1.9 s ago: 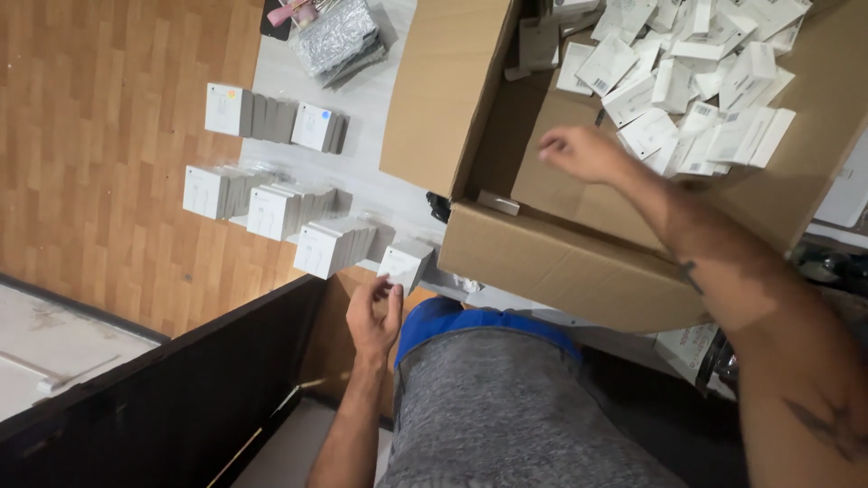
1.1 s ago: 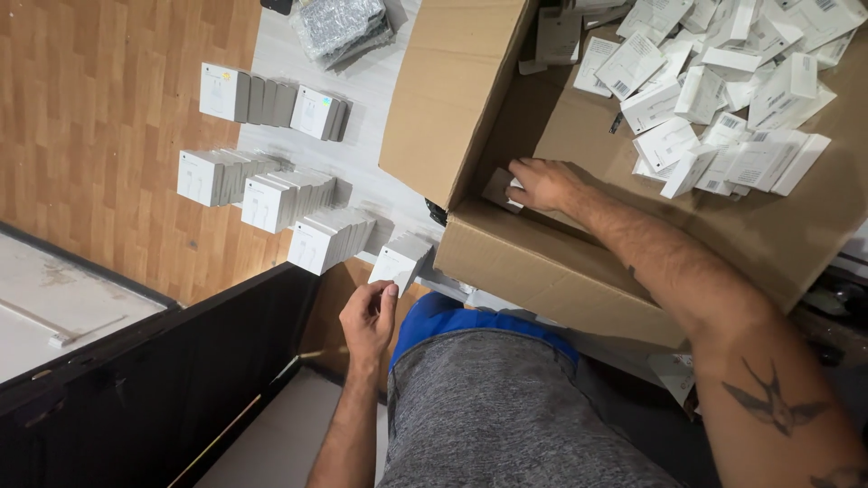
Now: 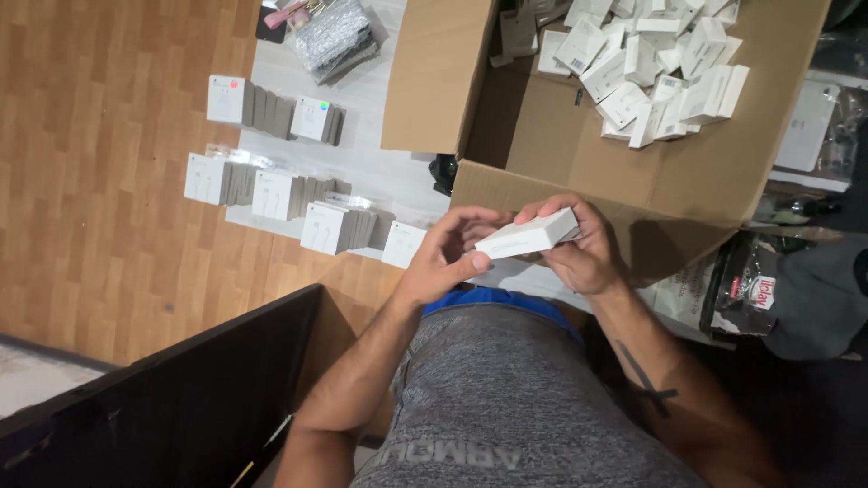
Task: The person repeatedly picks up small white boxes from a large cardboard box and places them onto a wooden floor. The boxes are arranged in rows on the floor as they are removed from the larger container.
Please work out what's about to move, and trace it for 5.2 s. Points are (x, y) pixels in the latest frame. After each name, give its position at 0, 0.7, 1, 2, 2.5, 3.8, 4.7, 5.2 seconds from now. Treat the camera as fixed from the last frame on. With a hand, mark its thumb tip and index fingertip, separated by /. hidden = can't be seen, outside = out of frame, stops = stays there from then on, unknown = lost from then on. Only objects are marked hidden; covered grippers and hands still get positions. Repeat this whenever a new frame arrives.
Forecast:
small white box: (526, 236) (467, 220) (389, 229) (405, 244) (402, 240) (402, 240) (402, 240) hidden
small white box: (643, 125) (643, 125) (643, 125) (643, 125) (643, 125) (500, 205) (446, 223) (402, 244)
left hand: (495, 263)/(492, 208) (473, 260)/(420, 216) (407, 260)/(365, 234) (421, 273)/(379, 244) (414, 260)/(391, 244) (487, 230)/(489, 191) (447, 259)/(401, 218) (410, 269)/(372, 240)
right hand: (541, 246)/(542, 209) (504, 223)/(489, 204) (492, 219)/(485, 200) (535, 209)/(530, 200) (639, 84)/(630, 77) (549, 205)/(578, 164) (453, 243)/(462, 213) (516, 194)/(511, 187)

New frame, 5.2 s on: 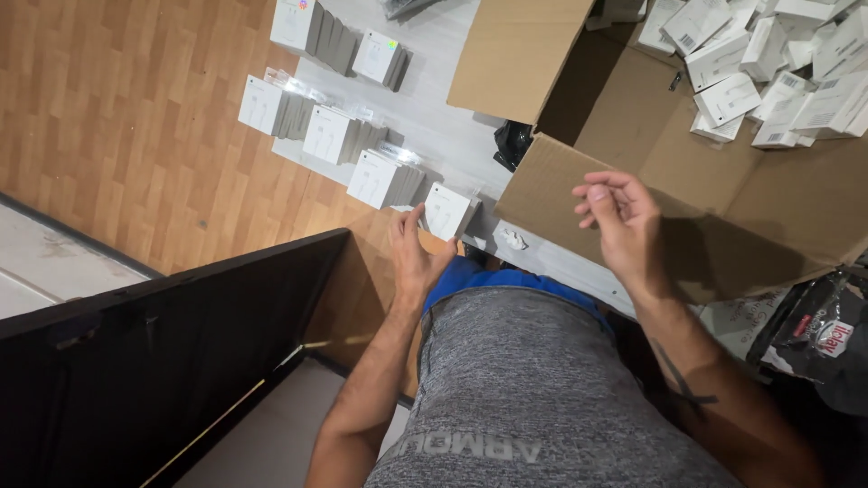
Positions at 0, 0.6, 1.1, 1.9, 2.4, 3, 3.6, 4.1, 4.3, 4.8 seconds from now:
small white box: (727, 99) (727, 99) (727, 99) (680, 155) (554, 295) (484, 263) (400, 202) (385, 109) (400, 91) (405, 40)
large open cardboard box: (685, 119) (685, 119) (685, 119) (685, 119) (685, 119) (685, 119) (685, 119) (685, 119) (685, 119) (705, 114)
left hand: (454, 241)/(421, 205) (464, 242)/(426, 199) (470, 229)/(460, 216) (517, 214)/(517, 201) (544, 329)/(545, 271) (487, 303)/(467, 236) (418, 234)/(378, 183) (411, 125)/(361, 78) (412, 102)/(379, 56) (421, 49)/(386, 20)
right hand: (595, 186)/(590, 177) (622, 186)/(619, 175) (725, 116)/(750, 87) (736, 184)/(681, 136) (595, 298)/(517, 232) (556, 225)/(536, 206) (530, 258)/(532, 230) (515, 165)/(516, 134) (505, 139)/(504, 100) (550, 124)/(547, 128)

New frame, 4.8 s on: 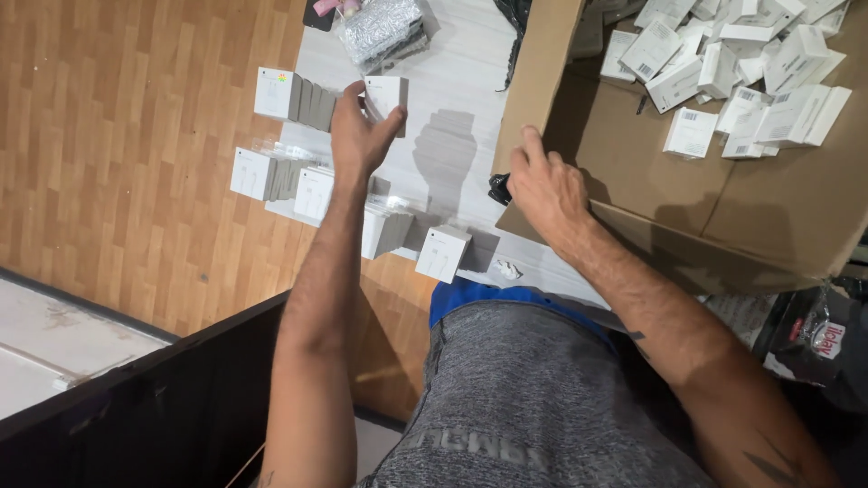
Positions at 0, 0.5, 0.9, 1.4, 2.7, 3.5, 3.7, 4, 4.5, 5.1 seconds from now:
small white box: (385, 102) (408, 125) (408, 127) (408, 124) (416, 129) (416, 129) (416, 129) hidden hidden hidden
small white box: (690, 133) (690, 133) (690, 133) (690, 133) (643, 217) (453, 131) (399, 92) (411, 117) stops
left hand: (401, 110)/(365, 86) (426, 131)/(393, 115) (423, 134)/(395, 118) (423, 127)/(392, 112) (611, 266)/(598, 196) (469, 162)/(425, 122) (417, 113)/(378, 94) (423, 134)/(392, 122) (425, 140)/(392, 128) (431, 97)/(400, 80)
right hand: (531, 165)/(529, 170) (495, 180)/(501, 153) (493, 182)/(495, 150) (604, 160)/(608, 132) (685, 174)/(644, 210) (650, 191)/(638, 185) (661, 191)/(655, 186) (660, 191)/(654, 188) (660, 192)/(655, 189) (685, 122)/(684, 103)

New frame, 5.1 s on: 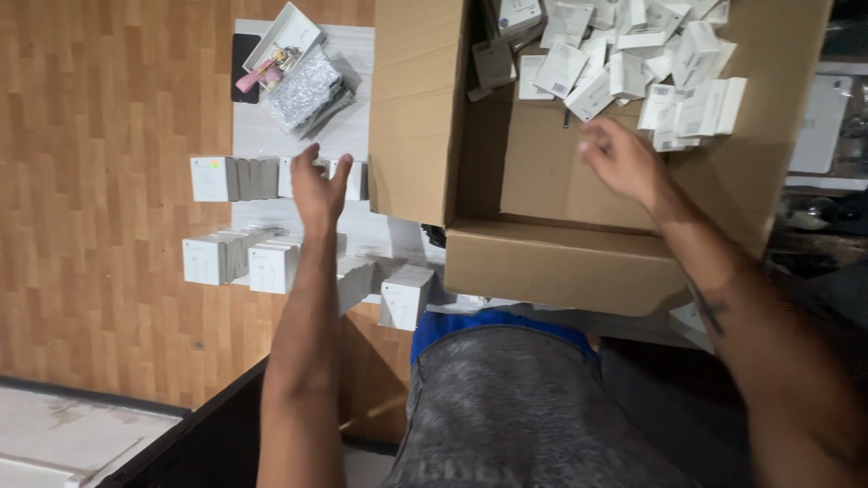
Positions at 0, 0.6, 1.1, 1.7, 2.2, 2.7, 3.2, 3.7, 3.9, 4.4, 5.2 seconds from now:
small white box: (591, 95) (586, 113) (582, 136) (514, 252) (369, 182) (342, 172) stops
small white box: hidden hidden (610, 115) (610, 115) (610, 115) (610, 115) (610, 115) (610, 115) (602, 113) (598, 124) (547, 264)
left hand: (350, 161)/(317, 151) (375, 271)/(359, 255) (433, 264)/(427, 251) (519, 312)/(474, 252) (393, 211)/(340, 181) (361, 185)/(328, 186) (363, 189)/(331, 187) (366, 181)/(348, 170) (398, 251)/(393, 240) (398, 297)/(395, 291) (546, 314)/(524, 267)
right hand: (587, 146)/(584, 127) (607, 105)/(599, 93) (600, 166)/(604, 147) (522, 289)/(543, 250) (503, 267)/(511, 236) (525, 239)/(530, 221) (526, 237)/(530, 221) (594, 146)/(592, 128) (611, 125)/(617, 95) (612, 129)/(616, 109) (545, 270)/(566, 231)

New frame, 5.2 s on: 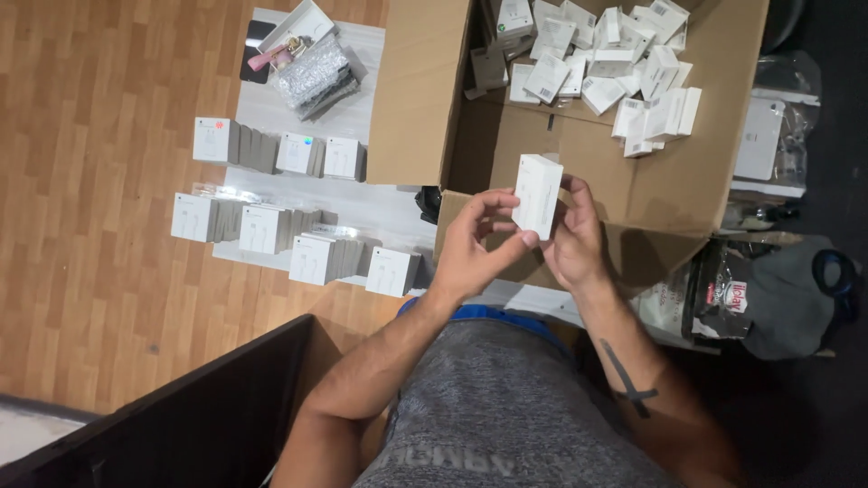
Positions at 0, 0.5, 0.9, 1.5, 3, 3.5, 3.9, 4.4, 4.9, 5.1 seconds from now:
small white box: (537, 195) (524, 200) (437, 162) (327, 142) (339, 152) (339, 152) (339, 152) (339, 152) (339, 152) hidden
small white box: (547, 77) (547, 77) (547, 77) (547, 77) (544, 77) (576, 48) (561, 175) (526, 200) (365, 130) (325, 127)
left hand: (536, 235)/(516, 200) (539, 245)/(484, 177) (455, 200)/(405, 149) (350, 164)/(310, 146) (361, 236)/(345, 223) (443, 193)/(431, 178) (565, 229)/(516, 160) (530, 241)/(488, 186) (389, 161)/(339, 138) (349, 145)/(311, 137)
right hand: (534, 208)/(553, 177) (552, 209)/(528, 206) (518, 203)/(516, 182) (529, 190)/(529, 180) (539, 102)/(553, 52) (551, 95)/(615, 4) (525, 216)/(611, 126) (546, 219)/(535, 205) (563, 194)/(559, 179) (576, 189)/(571, 181)

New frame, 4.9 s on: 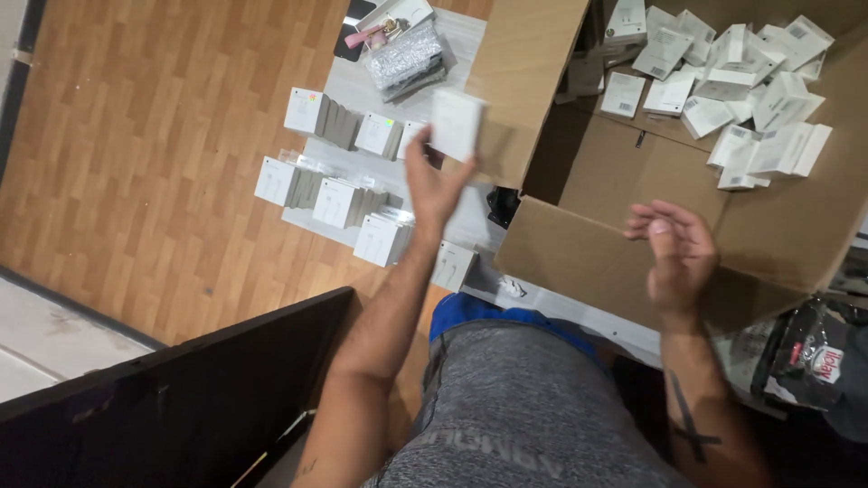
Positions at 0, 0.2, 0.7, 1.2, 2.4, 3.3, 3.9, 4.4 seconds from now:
small white box: (457, 125) (413, 115) (416, 139) stops
small white box: (773, 149) (773, 149) (773, 149) (773, 149) (764, 123) (589, 267) (578, 232) (577, 224)
left hand: (474, 159)/(429, 129) (432, 136)/(397, 123) (423, 163)/(395, 147) (434, 149)/(393, 125) (491, 209)/(484, 193) (564, 290)/(594, 231) (570, 272)/(543, 220) (583, 266)/(544, 203)
right hand: (656, 223)/(653, 206) (668, 220)/(664, 210) (659, 216)/(655, 208) (690, 198)/(690, 185) (753, 150)/(800, 107) (636, 263)/(623, 226) (569, 266)/(604, 224) (555, 270)/(600, 222)

